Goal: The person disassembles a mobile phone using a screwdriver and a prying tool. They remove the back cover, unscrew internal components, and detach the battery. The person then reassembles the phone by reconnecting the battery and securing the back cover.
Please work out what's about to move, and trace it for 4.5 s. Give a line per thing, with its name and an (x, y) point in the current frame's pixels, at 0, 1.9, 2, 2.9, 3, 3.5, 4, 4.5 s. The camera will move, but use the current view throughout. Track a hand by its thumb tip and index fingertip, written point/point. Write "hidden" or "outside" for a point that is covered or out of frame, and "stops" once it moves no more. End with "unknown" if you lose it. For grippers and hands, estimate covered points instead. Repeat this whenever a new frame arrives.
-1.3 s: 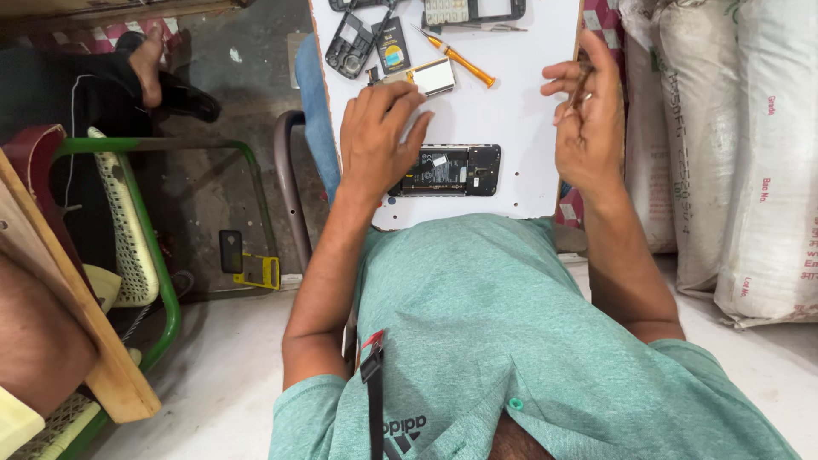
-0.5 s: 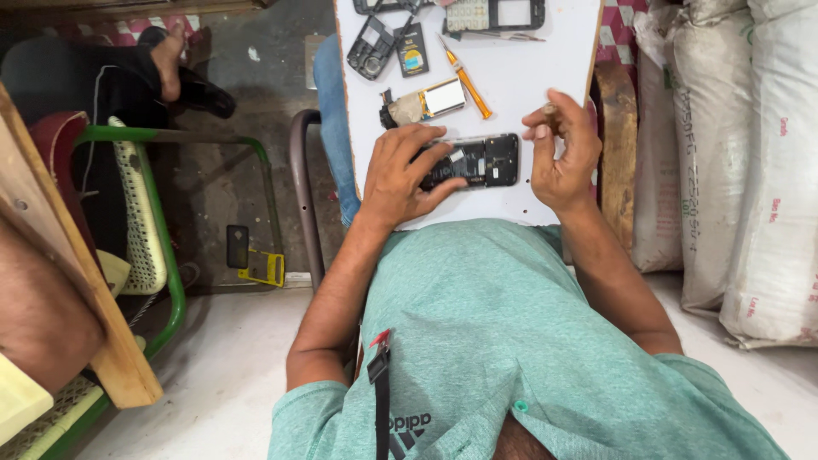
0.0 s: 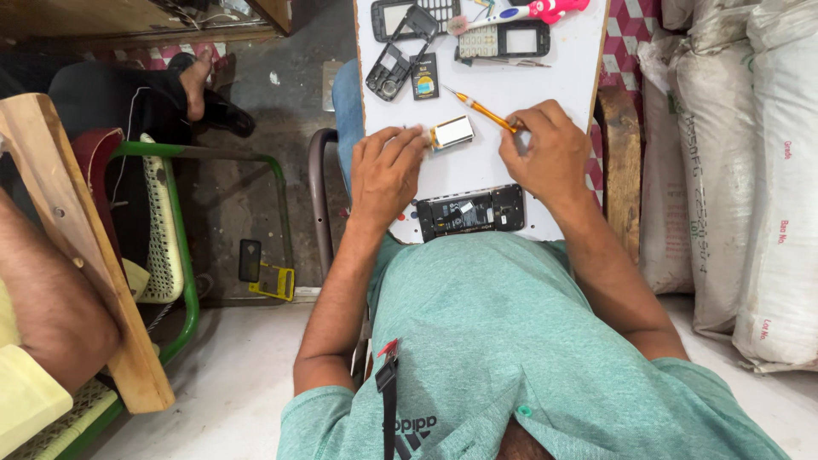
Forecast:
opened black smartphone: (470, 212) (470, 212) (470, 212) (472, 212) (473, 216) (485, 196) (482, 186) (481, 186)
phone circuit board with white screen: (437, 137) hidden hidden outside stops
orange screwdriver: (484, 111) (498, 110) (498, 110) (534, 53) (528, 20) (523, 8) (525, 36) (525, 36)
pink and white toothbrush: (521, 13) (521, 13) (521, 13) (521, 13) (521, 13) (521, 13) (525, 41) (536, 47)
black phone faceplate with white keypad: (504, 41) (504, 41) (504, 41) (504, 41) (504, 41) (504, 41) (509, 119) (523, 156)
silver screwdriver with black cap: (502, 61) (502, 61) (502, 61) (502, 61) (502, 61) (502, 61) (465, 125) (499, 131)
right hand: (503, 133)/(510, 122) (514, 130)/(524, 126) (512, 130)/(523, 126) (548, 70)/(559, 63) (563, 36)/(570, 29) (567, 10)/outside (555, 18)/outside (531, 155)/(545, 129)

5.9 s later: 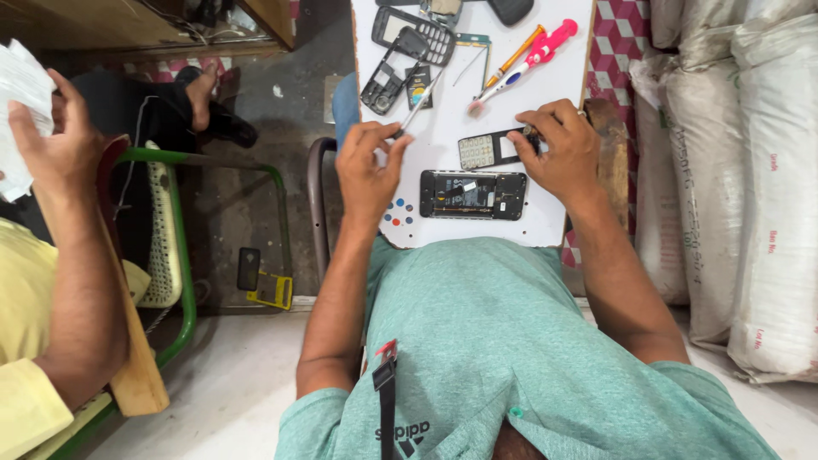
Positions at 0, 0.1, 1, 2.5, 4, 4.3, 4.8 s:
thin brown metal screwdriver: hidden hidden hidden (587, 123) (526, 149) (520, 151) (503, 159)
black phone faceplate with white keypad: (498, 149) (499, 150) (498, 150) (493, 124) stops
silver screwdriver with black cap: (418, 105) (431, 95) (447, 76) stops
left hand: (407, 139)/(397, 126) (431, 136)/(416, 120) (419, 123)/(358, 44) (469, 218)/(467, 173) (485, 215)/(487, 172) (482, 214)/(486, 170) (478, 222)/(477, 179)
right hand: (508, 136)/(519, 119) (508, 136)/(520, 120) (507, 138)/(518, 122) (578, 122)/(567, 113) (513, 154)/(552, 142) (512, 155)/(544, 148) (498, 162)/(523, 160)

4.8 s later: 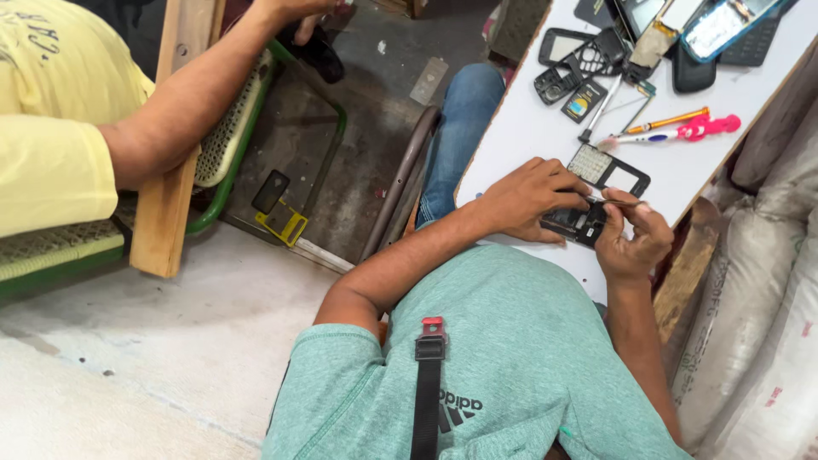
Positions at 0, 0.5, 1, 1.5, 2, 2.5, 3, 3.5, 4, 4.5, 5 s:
thin brown metal screwdriver: (616, 202) (611, 202) (626, 201) (615, 202) (618, 199) (617, 199) (618, 190) (642, 194) (659, 201) (670, 203) (661, 207)
right hand: (606, 203)/(641, 211) (600, 204)/(636, 211) (612, 200)/(648, 204) (604, 207)/(643, 207) (609, 203)/(641, 204) (609, 201)/(643, 205) (611, 198)/(654, 193) (628, 197)/(674, 195) (645, 202)/(696, 204) (651, 202)/(703, 205) (643, 208)/(689, 209)

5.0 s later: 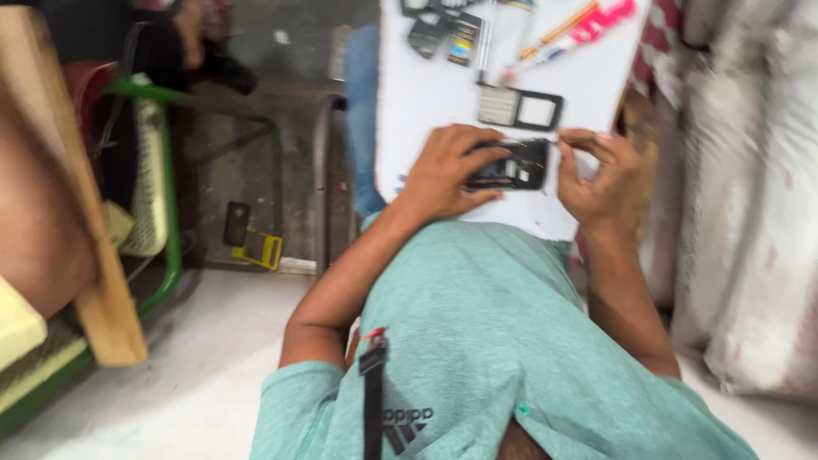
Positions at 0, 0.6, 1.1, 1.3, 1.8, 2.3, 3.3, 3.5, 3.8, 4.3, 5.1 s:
thin brown metal screwdriver: (578, 141) (559, 147) (564, 146) (561, 144) (559, 146) (566, 148) (569, 143) (573, 145) (564, 142) (581, 135) (597, 137)
left hand: (497, 200)/(504, 155) (489, 207)/(495, 160) (488, 211)/(493, 166) (489, 210)/(494, 165) (490, 212)/(493, 167) (491, 210)/(495, 166) (490, 212)/(496, 167) (490, 211)/(495, 167) (489, 206)/(494, 162) (498, 199)/(503, 154) (546, 137)/(543, 127)
right hand: (564, 144)/(603, 136) (546, 147)/(577, 152) (544, 145)/(581, 143) (544, 149)/(580, 144) (547, 149)/(579, 146) (550, 146)/(585, 143) (562, 143)/(597, 138) (559, 143)/(600, 139) (551, 148)/(591, 132) (568, 139)/(611, 125) (580, 141)/(632, 132)

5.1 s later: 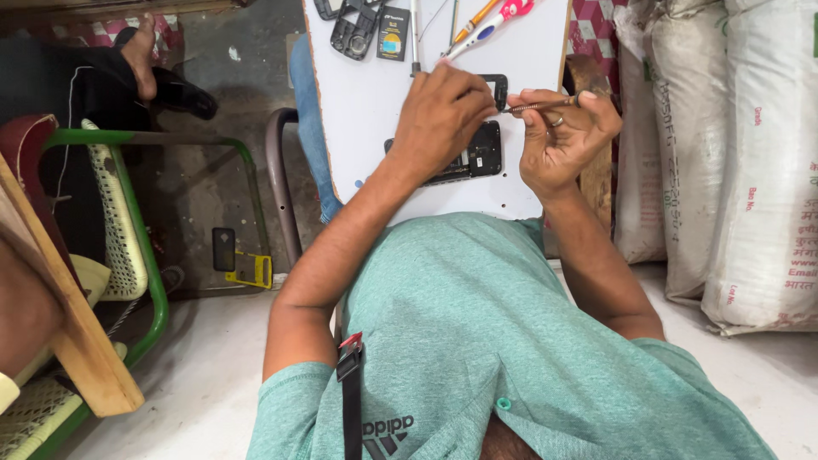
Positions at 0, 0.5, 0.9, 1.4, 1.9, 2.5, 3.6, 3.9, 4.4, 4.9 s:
opened black smartphone: (446, 153) (454, 149) (451, 153) (452, 158) (450, 168) (452, 170) (453, 172) (446, 166) (446, 157) (449, 160)
thin brown metal screwdriver: (542, 105) (517, 139) (506, 140) (477, 156) (498, 144) (500, 143) (497, 157) (496, 151) (495, 140) (515, 134)
left hand: (494, 113)/(489, 103) (467, 154)/(460, 122) (458, 195)/(454, 139) (452, 196)/(445, 143) (452, 203)/(442, 152) (454, 205)/(444, 154) (457, 206)/(446, 157) (452, 201)/(442, 149) (458, 193)/(447, 143) (473, 173)/(468, 138)
right hand: (527, 112)/(575, 95) (506, 147)/(543, 132) (495, 145)/(526, 132) (472, 153)/(494, 153) (483, 151)/(510, 144) (483, 150)/(512, 133) (482, 166)/(509, 154) (478, 156)/(507, 146) (484, 150)/(508, 129) (500, 142)/(537, 124)

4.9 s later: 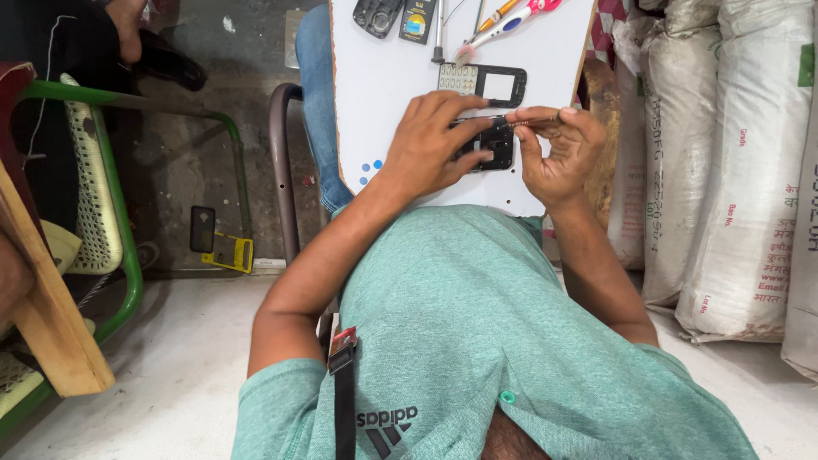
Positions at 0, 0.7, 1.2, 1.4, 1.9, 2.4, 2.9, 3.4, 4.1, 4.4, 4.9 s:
thin brown metal screwdriver: (534, 121) (554, 115) (518, 162) (518, 161) (507, 165) (497, 170) (482, 170) (481, 172) (492, 173) stops
left hand: (486, 160)/(485, 123) (483, 110)/(487, 93) (460, 185)/(469, 124) (461, 184)/(468, 120) (460, 184)/(464, 114) (458, 179)/(462, 116) (457, 183)/(461, 124) (459, 186)/(463, 136) (455, 188)/(458, 142) (456, 192)/(458, 146) (453, 193)/(453, 140)
right hand: (517, 129)/(560, 112) (538, 120)/(586, 108) (500, 169)/(536, 157) (499, 166)/(534, 153) (491, 171)/(520, 161) (480, 174)/(506, 174) (481, 177)/(492, 170) (481, 178)/(494, 167) (476, 182)/(500, 169) (477, 185)/(500, 171) (483, 180)/(499, 168)

